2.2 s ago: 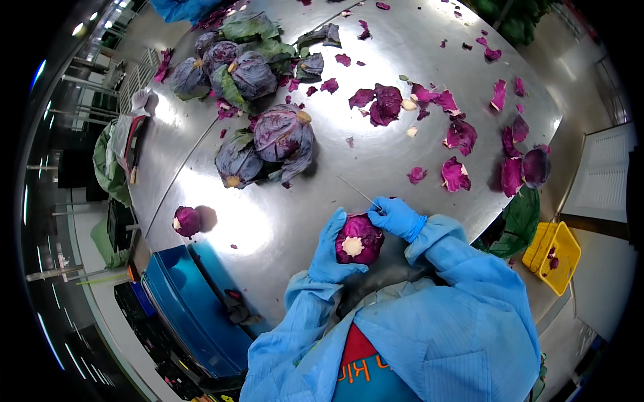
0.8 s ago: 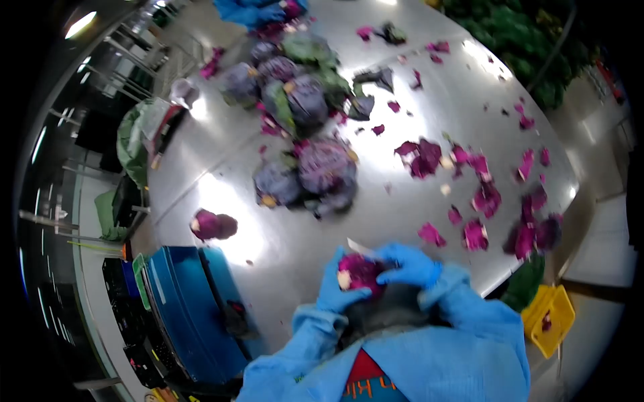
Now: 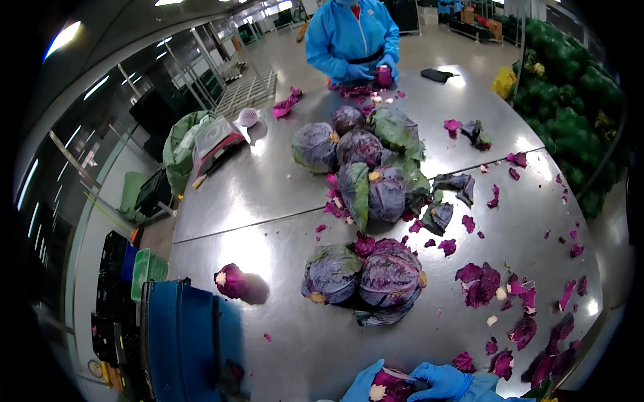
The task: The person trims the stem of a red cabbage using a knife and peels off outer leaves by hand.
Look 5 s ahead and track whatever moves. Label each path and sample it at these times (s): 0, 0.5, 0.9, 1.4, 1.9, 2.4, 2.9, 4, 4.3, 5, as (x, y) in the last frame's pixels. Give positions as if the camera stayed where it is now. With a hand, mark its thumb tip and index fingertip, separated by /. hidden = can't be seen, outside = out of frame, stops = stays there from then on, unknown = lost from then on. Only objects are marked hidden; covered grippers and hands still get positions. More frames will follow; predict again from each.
peeled red cabbage: (390, 387) (394, 388) (396, 388) (403, 391) (394, 392) (395, 395) (404, 395) (390, 393) stops
curved knife with wooden handle: (408, 378) (413, 377) (426, 379) (433, 387) (452, 379) (424, 393) (418, 397) (425, 378) (418, 387) hidden
left hand: (397, 397)/(384, 371) outside/(384, 362) outside/(385, 363) outside/(389, 364) outside/(379, 366) outside/(380, 368) outside/(393, 371) (400, 399)/(370, 367) (397, 399)/(368, 367) outside/(357, 368)
right hand: (411, 401)/(411, 380) (416, 393)/(414, 384) (422, 396)/(423, 388) outside/(425, 400) (435, 383)/(445, 362) outside/(418, 387) (420, 401)/(425, 395) (412, 390)/(413, 377) (410, 394)/(412, 379) (446, 359)/(447, 356)

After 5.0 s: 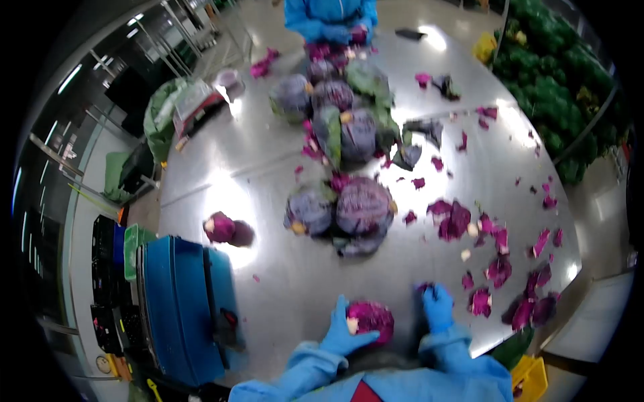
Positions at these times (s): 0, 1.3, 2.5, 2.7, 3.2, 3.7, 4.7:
peeled red cabbage: (369, 323) (382, 334) (370, 328) (385, 330) (388, 323) stops
curved knife with wooden handle: hidden hidden (424, 281) (458, 273) (432, 301) (399, 330) (397, 325)
left hand: (375, 336)/(341, 299) (392, 350)/(349, 311) (377, 343)/(350, 305) (392, 348)/(368, 310) (395, 344)/(376, 301) (399, 338)/(377, 295) (394, 341)/(375, 297)
right hand: (424, 289)/(425, 287) (402, 338)/(404, 312) (414, 284)/(414, 272) (448, 268)/(448, 258) (452, 321)/(445, 321) (401, 340)/(411, 340) (401, 330)/(402, 331)

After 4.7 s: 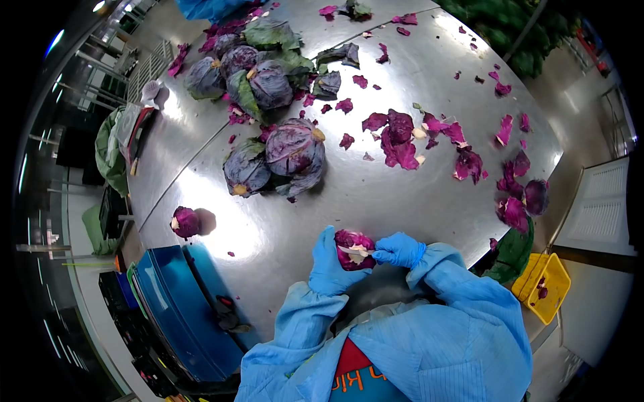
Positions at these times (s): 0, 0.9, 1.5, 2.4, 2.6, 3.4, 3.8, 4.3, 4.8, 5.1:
peeled red cabbage: (354, 250) (356, 245) (363, 247) (337, 259) (342, 263) (338, 260) (332, 273) (333, 278) (323, 278) (320, 283)
curved knife with wooden handle: (367, 252) (363, 236) (357, 218) (346, 245) (344, 251) (426, 207) (343, 233) (342, 251) (333, 259) (342, 256)
left hand: (369, 270)/(331, 230) (371, 258)/(338, 225) (376, 263)/(351, 225) (355, 273)/(326, 239) (355, 286)/(331, 242) (350, 277)/(323, 235) (337, 290)/(313, 254) (327, 285)/(314, 257) (329, 278)/(305, 266) (316, 292)/(310, 266)
right hand: (372, 256)/(376, 257) (366, 243)/(373, 241) (370, 238)/(372, 232) (397, 220)/(399, 199) (354, 275)/(344, 248) (407, 208)/(413, 195) (337, 256)/(335, 247) (338, 262)/(338, 253) (337, 263)/(339, 257) (408, 196)/(414, 189)

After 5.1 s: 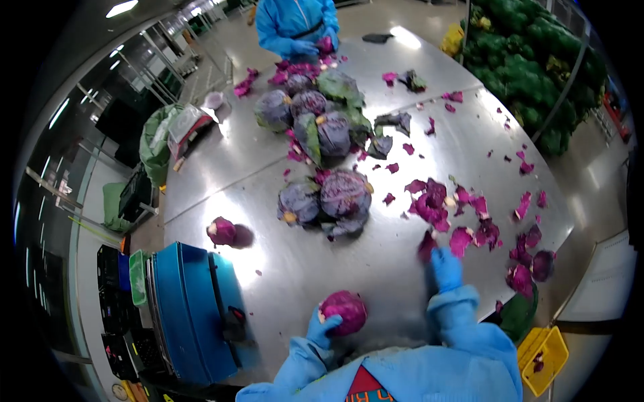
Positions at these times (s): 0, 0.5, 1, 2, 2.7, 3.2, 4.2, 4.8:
peeled red cabbage: (343, 313) (351, 290) (353, 289) (351, 292) (383, 298) (386, 299) (388, 297) (392, 294)
curved knife with wooden handle: (368, 293) (387, 287) (371, 285) (361, 290) (449, 210) (511, 296) (519, 262) (411, 297)
pile of purple cabbage leaves: (430, 203) (430, 203) (430, 203) (430, 203) (471, 214) (526, 301) hidden hidden
left hand: (340, 319)/(336, 297) (346, 306)/(343, 274) (347, 300)/(343, 278) (326, 289)/(348, 278) (393, 318)/(368, 279) (393, 317)/(368, 278) (397, 316)/(372, 278) (403, 309)/(379, 277)
right hand: (432, 253)/(438, 249) (375, 293)/(379, 278) (377, 287)/(378, 276) (371, 303)/(371, 291) (450, 199)/(456, 195) (520, 284)/(523, 281) (529, 257)/(535, 253) (416, 305)/(423, 307)

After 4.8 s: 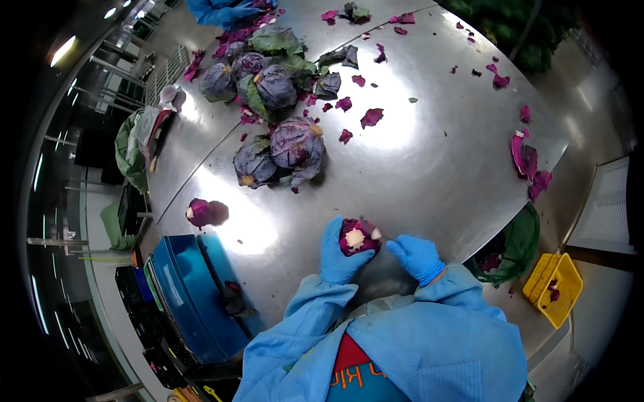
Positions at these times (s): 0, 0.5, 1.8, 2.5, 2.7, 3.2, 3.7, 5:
peeled red cabbage: (359, 238) (362, 224) (360, 226) (365, 231) (366, 230) (369, 227) (367, 231) (349, 241)
curved knife with wooden handle: (382, 238) (372, 235) (370, 231) (374, 233) (375, 232) (373, 222) (381, 204) (365, 218)
left hand: (373, 253)/(342, 221) (377, 240)/(343, 209) (374, 242)/(358, 216) (377, 245)/(353, 214) (377, 243)/(357, 214) (381, 236)/(366, 213) (380, 245)/(357, 211) (365, 255)/(332, 223)
right hand: (388, 246)/(399, 247) (376, 243)/(392, 242) (377, 239)/(388, 241) (380, 240)/(389, 248) (381, 235)/(388, 244) (376, 229)/(385, 232) (374, 226)/(380, 203) (355, 238)/(361, 224)

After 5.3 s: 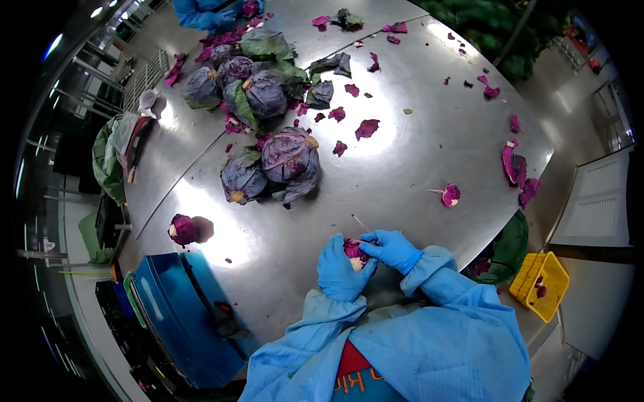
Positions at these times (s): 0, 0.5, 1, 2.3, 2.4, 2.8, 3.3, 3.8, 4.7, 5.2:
peeled red cabbage: (355, 255) (338, 268) (351, 263) (349, 252) (347, 250) (344, 253) (334, 279) (339, 281) (330, 283) (322, 282)
curved knife with wooden handle: (367, 230) (430, 200) (360, 258) (345, 235) (355, 238) (407, 232) (383, 248) (358, 263) (349, 259) (479, 184)
ragged purple cabbage leaf: hidden hidden hidden hidden hidden (360, 244) (382, 216) stops
left hand: (373, 260)/(340, 237) (354, 282)/(314, 251) (360, 285)/(337, 244) (361, 266)/(345, 239) (363, 265)/(355, 242) (352, 260)/(332, 230) (342, 306)/(320, 259) (346, 303)/(325, 261) (334, 286)/(327, 274) (294, 297)/(325, 260)
right hand: (362, 247)/(364, 238) (427, 214)/(432, 203) (367, 273)/(361, 257) (357, 260)/(351, 242) (358, 255)/(351, 238) (395, 228)/(396, 221) (363, 249)/(366, 231) (357, 277)/(351, 261) (340, 266)/(340, 260) (478, 185)/(460, 181)

